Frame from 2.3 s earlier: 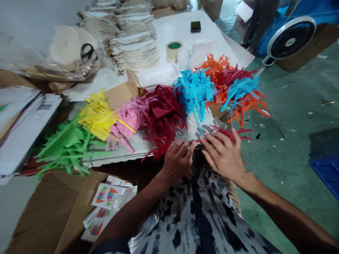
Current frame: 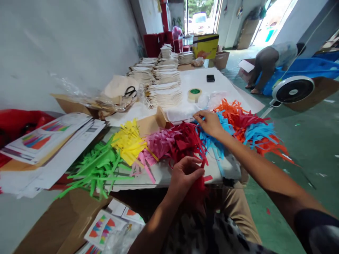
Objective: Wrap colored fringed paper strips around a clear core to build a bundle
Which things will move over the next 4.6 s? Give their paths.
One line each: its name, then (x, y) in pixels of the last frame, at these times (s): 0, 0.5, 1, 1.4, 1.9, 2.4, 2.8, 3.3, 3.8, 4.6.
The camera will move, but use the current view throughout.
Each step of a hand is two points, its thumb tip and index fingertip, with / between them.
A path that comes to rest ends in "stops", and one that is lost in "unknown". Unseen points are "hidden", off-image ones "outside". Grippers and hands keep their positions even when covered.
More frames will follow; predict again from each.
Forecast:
red fringed paper tassel: (197, 190) (184, 181) (189, 183) (195, 182) (202, 190) (205, 193) (210, 195) (216, 196) (220, 199) (225, 200)
left hand: (206, 170)/(201, 164) (187, 158)/(188, 160) (192, 161)/(192, 163) (204, 173)/(205, 174) (212, 183)/(214, 184) (217, 188)/(218, 190) (221, 189)/(222, 192) (225, 190)/(226, 191) (229, 194)/(231, 194) (233, 196)/(237, 195)
right hand: (195, 118)/(193, 120) (189, 117)/(189, 114) (191, 143)/(190, 143) (211, 170)/(208, 168) (217, 181)/(213, 177) (221, 187)/(220, 187) (225, 190)/(225, 190) (229, 190)/(229, 189) (234, 195)/(233, 191) (238, 197)/(240, 196)

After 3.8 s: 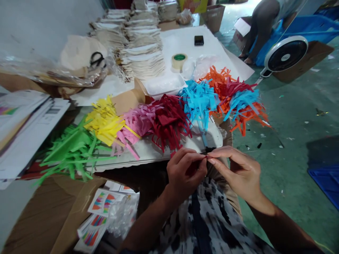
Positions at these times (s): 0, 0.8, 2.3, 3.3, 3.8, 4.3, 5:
red fringed paper tassel: (196, 165) (201, 165) (205, 162) (211, 166) (295, 38) (231, 90) (232, 98)
left hand: (205, 160)/(206, 159) (209, 161)/(212, 160) (212, 158)/(214, 159) (218, 154)/(213, 166) (225, 106)/(226, 100) (232, 109)/(230, 110) (167, 138)/(167, 123)
right hand: (210, 160)/(209, 157) (214, 161)/(215, 161) (214, 158)/(215, 156) (229, 148)/(222, 144) (336, 27)/(313, 21) (234, 107)/(226, 106) (205, 123)/(197, 114)

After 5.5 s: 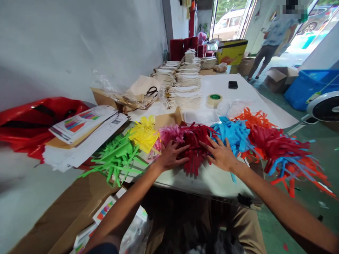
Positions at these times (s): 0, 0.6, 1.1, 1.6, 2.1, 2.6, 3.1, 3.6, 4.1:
left hand: (188, 159)/(190, 146) (173, 157)/(180, 149) (159, 154)/(160, 146) (158, 150)/(159, 151) (155, 148)/(156, 146) (157, 146)/(159, 144) (155, 143)/(157, 143) stops
right hand: (206, 154)/(201, 142) (201, 152)/(202, 154) (143, 196)/(147, 196) (162, 148)/(162, 152) (157, 146)/(163, 146) (158, 139)/(160, 141) (159, 140)/(158, 141) (158, 141)/(157, 141) (156, 141)/(157, 141)

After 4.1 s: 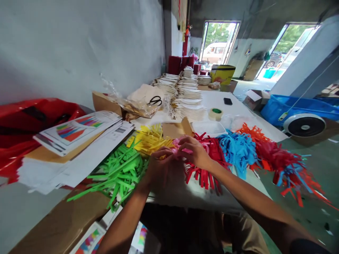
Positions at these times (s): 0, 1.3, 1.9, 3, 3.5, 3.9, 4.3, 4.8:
pink fringed paper sheet: (176, 148) (204, 143) (288, 212) outside (303, 242) outside (302, 253) (251, 197)
left hand: (177, 155)/(177, 157) (177, 161)/(176, 161) (288, 222)/(287, 202) (298, 247)/(302, 247) (282, 220)/(284, 220) outside outside (243, 182)/(237, 169)
right hand: (178, 153)/(178, 154) (223, 128)/(225, 128) (295, 200)/(302, 203) outside outside/(325, 250) outside/(293, 241) outside/(309, 248) (263, 198)/(266, 190)

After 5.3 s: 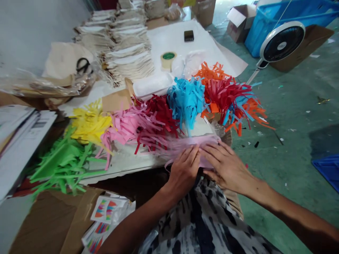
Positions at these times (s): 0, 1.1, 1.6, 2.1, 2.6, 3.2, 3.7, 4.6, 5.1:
pink fringed paper sheet: (195, 150) (196, 146) (205, 145) (199, 145) (193, 147) (200, 145) (200, 144) (198, 149) (196, 149)
left hand: (197, 163)/(204, 153) (185, 145)/(181, 150) (194, 147)/(198, 146) (196, 163)/(201, 153) (166, 145)/(167, 145) (197, 153)/(199, 148) (195, 151)/(198, 148) (187, 147)/(182, 152) (188, 148)/(182, 151)
right hand: (208, 169)/(199, 152) (205, 144)/(211, 148) (234, 142)/(228, 134) (210, 163)/(204, 151) (212, 160)/(204, 153) (213, 152)/(204, 149) (211, 150)/(203, 151) (211, 146)/(215, 148) (210, 152)/(202, 148)

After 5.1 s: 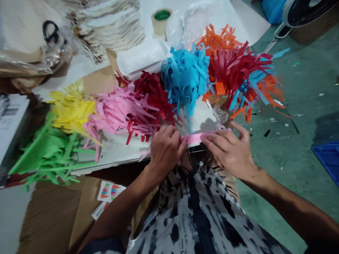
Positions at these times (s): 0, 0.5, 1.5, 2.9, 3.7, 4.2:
pink fringed paper sheet: (195, 139) (198, 138) (201, 135) (203, 135) (199, 133) (198, 133)
left hand: (186, 138)/(179, 141) (186, 143)/(188, 131) (195, 138)/(193, 140) (192, 143)/(196, 142) (192, 134)/(188, 134) (188, 133)/(185, 134)
right hand: (212, 143)/(203, 139) (217, 146)/(208, 141) (211, 139)/(213, 136) (218, 139)/(212, 137) (210, 130)/(214, 133) (208, 129)/(212, 131)

